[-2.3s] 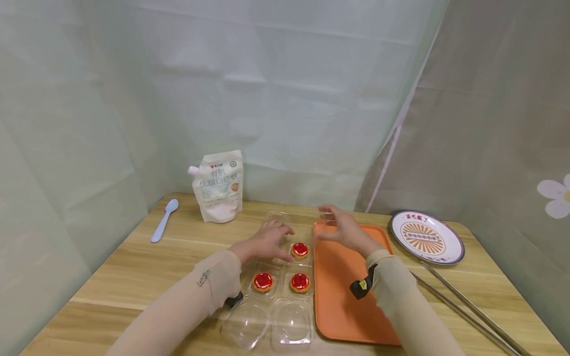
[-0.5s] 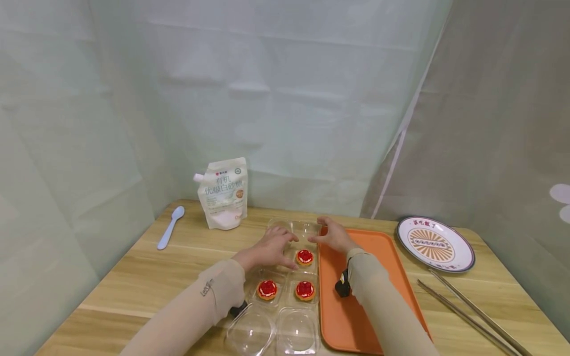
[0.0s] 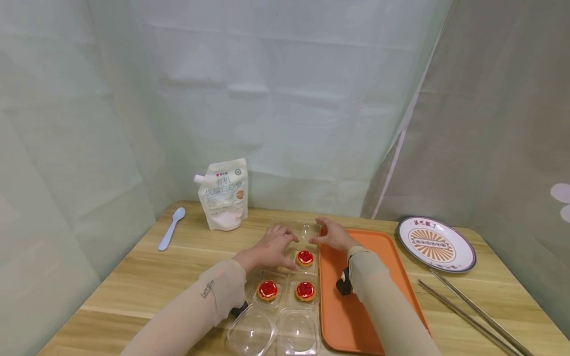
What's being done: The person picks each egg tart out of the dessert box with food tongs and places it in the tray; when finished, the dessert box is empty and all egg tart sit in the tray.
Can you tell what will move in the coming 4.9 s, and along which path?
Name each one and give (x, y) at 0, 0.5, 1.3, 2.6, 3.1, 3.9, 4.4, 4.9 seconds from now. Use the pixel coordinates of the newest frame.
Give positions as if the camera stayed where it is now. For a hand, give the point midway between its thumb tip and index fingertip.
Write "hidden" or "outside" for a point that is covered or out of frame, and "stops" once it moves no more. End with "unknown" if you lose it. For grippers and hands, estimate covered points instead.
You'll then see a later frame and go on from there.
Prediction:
left hand: (289, 257) (289, 255) (284, 250) (275, 276) (277, 283) (281, 285) stops
right hand: (302, 230) (303, 229) (306, 227) (326, 264) (340, 284) (396, 296) (424, 293) (446, 299)

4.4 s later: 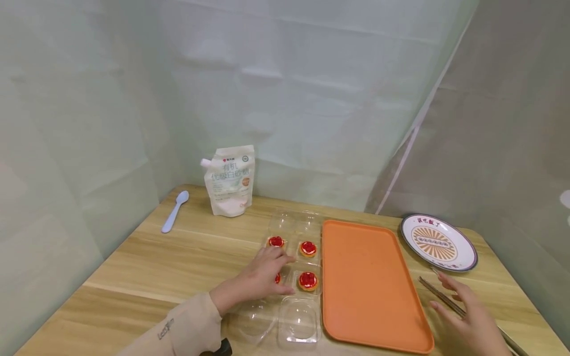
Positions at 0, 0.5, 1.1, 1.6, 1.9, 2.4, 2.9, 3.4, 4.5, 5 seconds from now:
metal food tongs: (481, 319) (481, 319) (479, 317) (480, 316) (479, 317) (481, 315) (481, 301) (462, 290) (416, 283) (395, 283)
right hand: (426, 290) (447, 296) (463, 309) (467, 317) (467, 319) (472, 316) (468, 303) (448, 295) (389, 287) (372, 286)

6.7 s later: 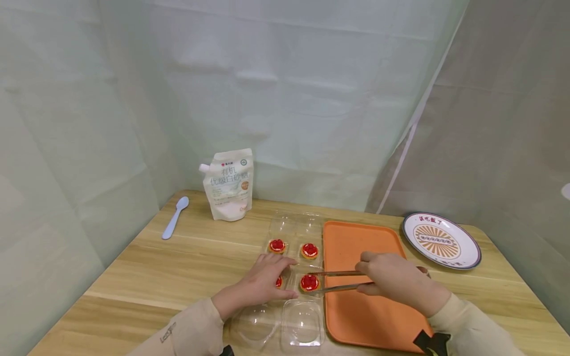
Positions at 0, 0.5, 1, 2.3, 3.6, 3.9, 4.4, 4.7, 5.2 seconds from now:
metal food tongs: (370, 280) (369, 279) (375, 278) (411, 288) (440, 308) (441, 311) (442, 310) (438, 306) (426, 299)
egg tart with red topping: (309, 284) (310, 283) (312, 277) (340, 270) (368, 286) stops
left hand: (288, 280) (288, 280) (288, 280) (288, 280) (287, 280) (287, 280) (288, 280) (287, 278) (275, 277)
right hand: (351, 286) (350, 286) (354, 285) (390, 291) (415, 313) (418, 317) (420, 316) (415, 312) (404, 303)

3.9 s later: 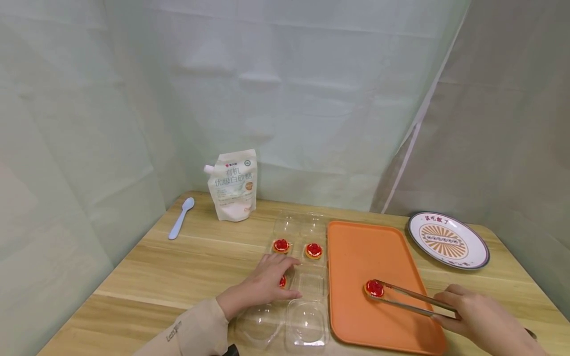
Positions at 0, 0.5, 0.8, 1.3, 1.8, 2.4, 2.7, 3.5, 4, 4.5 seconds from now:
metal food tongs: (447, 311) (448, 310) (444, 307) (432, 299) (408, 288) (368, 282) (353, 282) (335, 281) stops
left hand: (291, 280) (292, 279) (291, 278) (279, 277) (264, 274) stops
right hand: (423, 317) (425, 316) (420, 313) (409, 304) (385, 293) (348, 287) (335, 286) (320, 287) stops

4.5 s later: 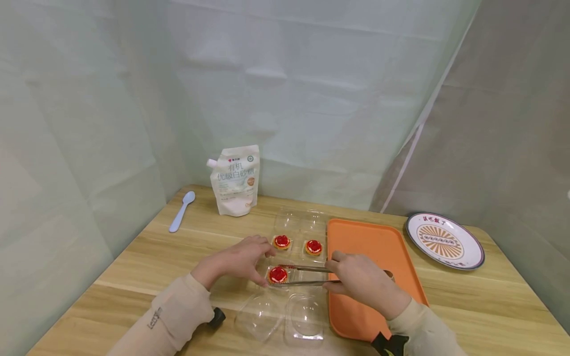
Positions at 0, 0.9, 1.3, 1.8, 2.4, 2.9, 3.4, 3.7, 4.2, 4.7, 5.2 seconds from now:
metal food tongs: (333, 276) (360, 268) (379, 271) (399, 284) (412, 299) (414, 300) (408, 287) (398, 270) (384, 252) (375, 245) (366, 245)
egg tart with red topping: (279, 275) (298, 260) (314, 261) (332, 269) (344, 284) stops
left hand: (262, 272) (262, 272) (262, 272) (262, 271) (262, 272) (263, 272) (267, 256) (274, 248) (294, 240) (298, 243) (298, 244)
right hand: (319, 283) (342, 272) (360, 276) (379, 289) (389, 304) (392, 303) (389, 291) (380, 275) (368, 256) (358, 250) (349, 251)

